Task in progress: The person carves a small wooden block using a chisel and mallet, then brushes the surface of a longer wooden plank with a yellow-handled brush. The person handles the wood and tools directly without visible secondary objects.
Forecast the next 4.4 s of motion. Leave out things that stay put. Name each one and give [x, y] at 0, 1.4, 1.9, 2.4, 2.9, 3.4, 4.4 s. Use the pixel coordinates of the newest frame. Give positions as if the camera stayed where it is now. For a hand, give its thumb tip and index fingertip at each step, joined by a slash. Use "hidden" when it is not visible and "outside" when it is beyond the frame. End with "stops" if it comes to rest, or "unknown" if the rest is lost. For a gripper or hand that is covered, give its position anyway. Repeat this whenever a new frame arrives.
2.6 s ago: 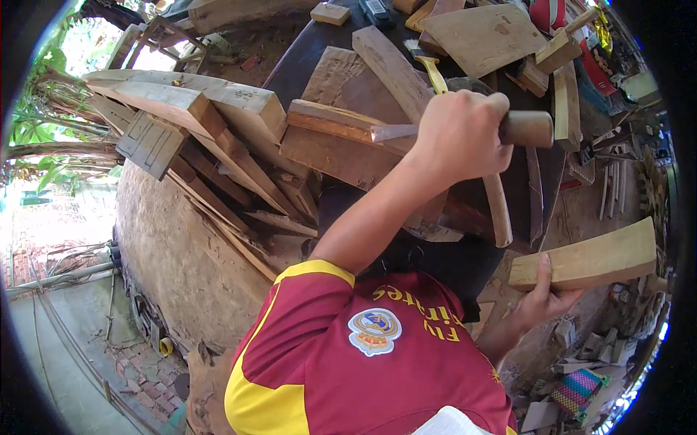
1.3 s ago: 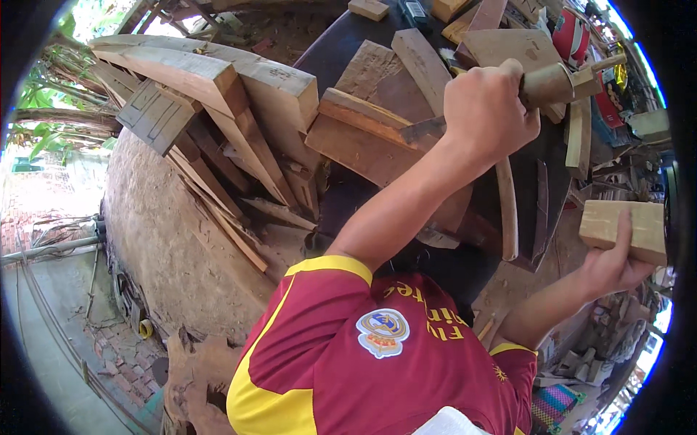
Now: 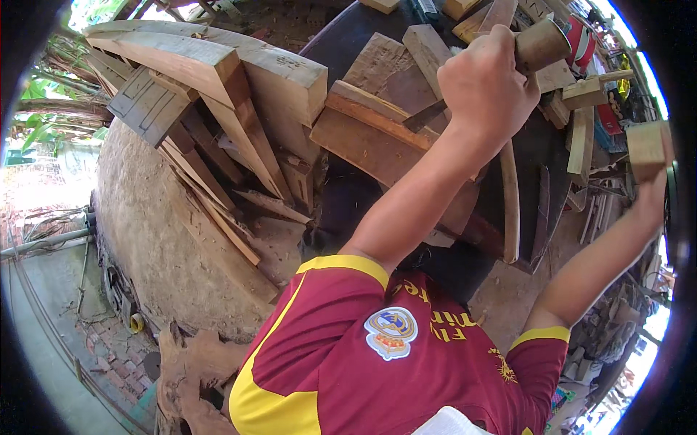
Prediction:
wide chisel with wooden handle: [490, 76] [408, 196] [354, 223] [343, 191] [276, 167] [430, 201] [255, 128]
wooden block mallet: [649, 150] [561, 244] [553, 237] [551, 229] [547, 227] [554, 227] [524, 212]
orange-brown wooden workpiece: [381, 115] [383, 132] [392, 121] [369, 112] [344, 104] [336, 115] [336, 115]
left hand: [511, 68]/[501, 54] [442, 209]/[456, 181] [375, 234]/[395, 205] [362, 189]/[338, 159] [300, 161]/[284, 140] [436, 224]/[449, 198] [299, 120]/[267, 127]

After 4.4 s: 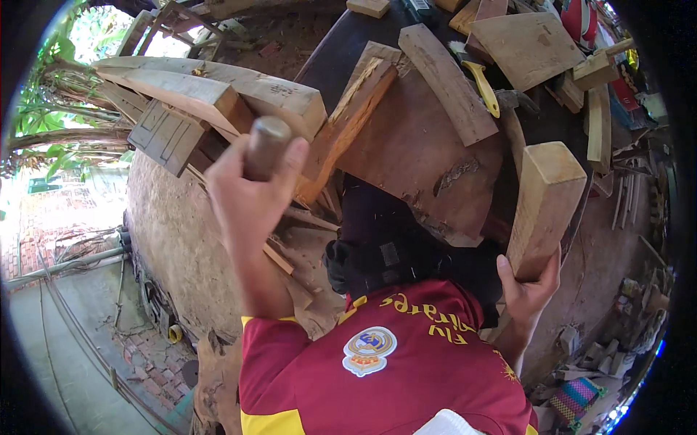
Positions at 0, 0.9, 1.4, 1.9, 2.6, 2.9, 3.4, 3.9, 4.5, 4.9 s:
wide chisel with wooden handle: [262, 156] [454, 192] [431, 156] [427, 153] [419, 133] [423, 128] [421, 121] [421, 115] [422, 113] [419, 109]
wooden block mallet: [543, 212] [565, 189] [583, 199] [595, 195] [614, 207] [614, 204] [630, 213] [656, 225] [647, 218] [647, 217]
left hand: [302, 143]/[275, 152] [469, 222]/[472, 199] [462, 181]/[460, 150] [461, 181]/[449, 144] [463, 162]/[453, 116] [467, 151]/[452, 107] [470, 133]/[439, 102] [468, 129]/[447, 100] [472, 129]/[449, 97] [468, 118]/[443, 89]
right hand: [506, 257]/[548, 226] [513, 258]/[554, 226] [525, 251]/[570, 221] [533, 252]/[577, 214] [575, 242]/[615, 198] [574, 242]/[614, 194] [606, 228]/[641, 181] unknown

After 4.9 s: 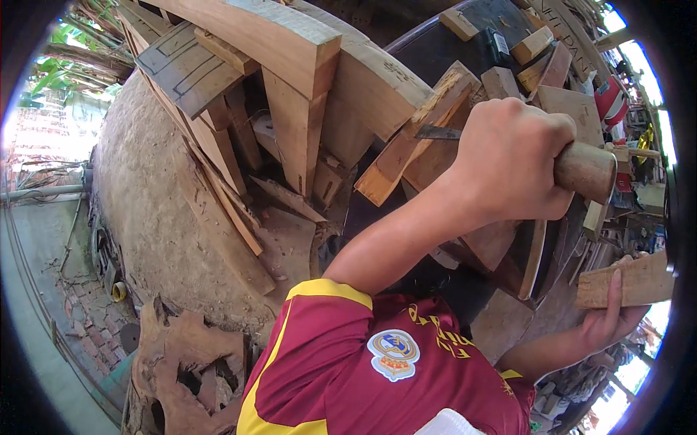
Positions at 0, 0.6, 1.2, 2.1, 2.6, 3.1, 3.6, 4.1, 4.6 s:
wide chisel with wooden handle: [519, 154] [518, 154] [516, 153] [504, 161] [499, 174] [491, 190] [346, 140] [437, 219] [476, 215]
wooden block mallet: [625, 283] [622, 277] [618, 269] [615, 238] [590, 294] [570, 272] [541, 273] [543, 280] [546, 293]
orange-brown wooden workpiece: [414, 135] [414, 135] [414, 135] [414, 135] [414, 135] [414, 135] [404, 118] [435, 153] [440, 154]
left hand: [552, 180]/[549, 151] [553, 179]/[544, 154] [547, 178]/[540, 156] [535, 190]/[535, 167] [521, 199]/[525, 180] [505, 214]/[510, 204] [379, 145]/[348, 147] [456, 221]/[470, 204] [507, 216]/[507, 199]

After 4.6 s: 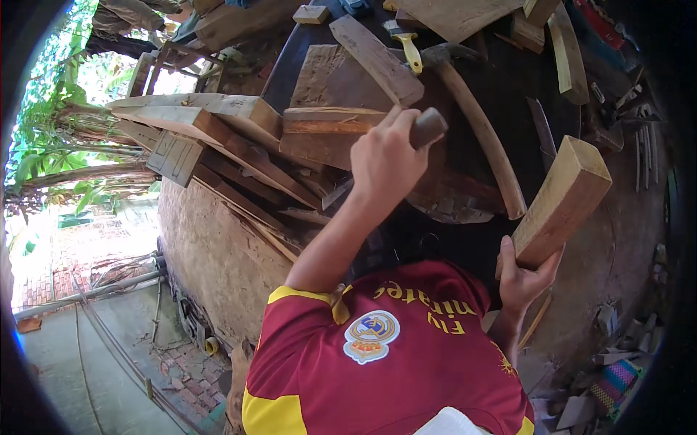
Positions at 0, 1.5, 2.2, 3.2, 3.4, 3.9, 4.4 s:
wide chisel with wooden handle: [394, 154] [434, 113] [394, 85] [444, 103] [450, 114] [450, 109] [446, 116]
wooden block mallet: [560, 202] [578, 196] [652, 207] [630, 150] [619, 151] [628, 215] [565, 129]
left hand: [434, 137]/[421, 120] [488, 118]/[466, 98] [445, 75]/[432, 62] [498, 104]/[479, 89] [502, 115]/[485, 105] [494, 108]/[479, 96] [497, 123]/[480, 109]
right hand: [510, 238]/[555, 224] [516, 236]/[571, 222] unknown

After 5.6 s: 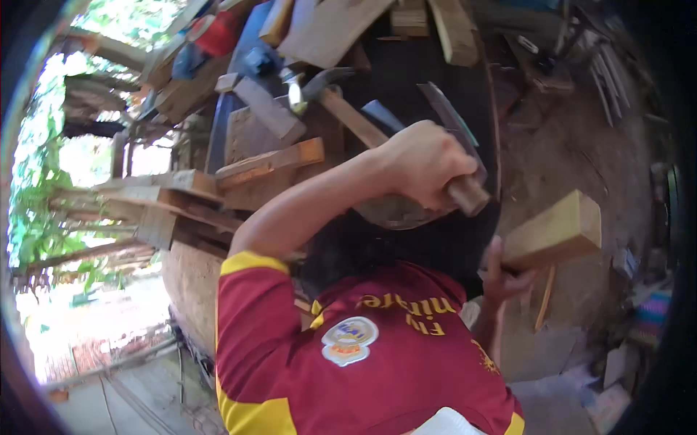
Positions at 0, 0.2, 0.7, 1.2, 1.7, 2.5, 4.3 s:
wide chisel with wooden handle: [430, 159] [431, 138] [424, 139] stops
wooden block mallet: [550, 234] [542, 238] [500, 235] [487, 213] [492, 209] [494, 218] [495, 214]
left hand: [437, 200]/[447, 179] [442, 162]/[453, 150] [416, 144]/[419, 122] [419, 110]/[418, 99] [356, 71]/[368, 64] [427, 137]/[431, 132] unknown
right hand: [498, 240]/[532, 242] [504, 253]/[536, 256] [483, 250]/[499, 237] [480, 217]/[481, 215] [490, 210]/[486, 210] stops

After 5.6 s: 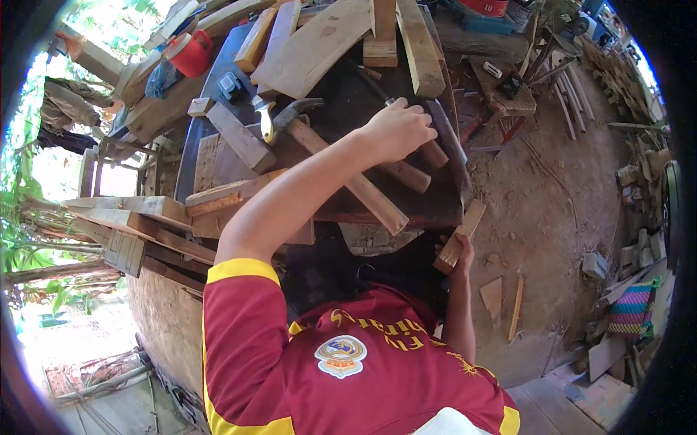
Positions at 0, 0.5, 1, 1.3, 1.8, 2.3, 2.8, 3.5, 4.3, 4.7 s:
wooden block mallet: [461, 235] [460, 234] [461, 236] [461, 236] [460, 237] [594, 209] outside [589, 65] [604, 180] [564, 133]
narrow chisel with reddish handle: [412, 127] [152, 79] [170, 123] [178, 127] [186, 132] [209, 119] [219, 94] [337, 100] [347, 136] [355, 138]
left hand: [410, 140]/[429, 134] [83, 54]/outside [83, 119]/[161, 101] [94, 138]/[168, 111] [121, 146]/[185, 121] [199, 104]/[195, 121] [199, 113]/[197, 115] [327, 118]/[312, 103] [344, 142]/[328, 130] [357, 142]/[342, 127]
right hand: [458, 233]/[452, 232] [460, 226]/[453, 225] [462, 228]/[457, 227] [462, 227]/[457, 226] [462, 227]/[457, 226] [577, 216]/[584, 202] unknown

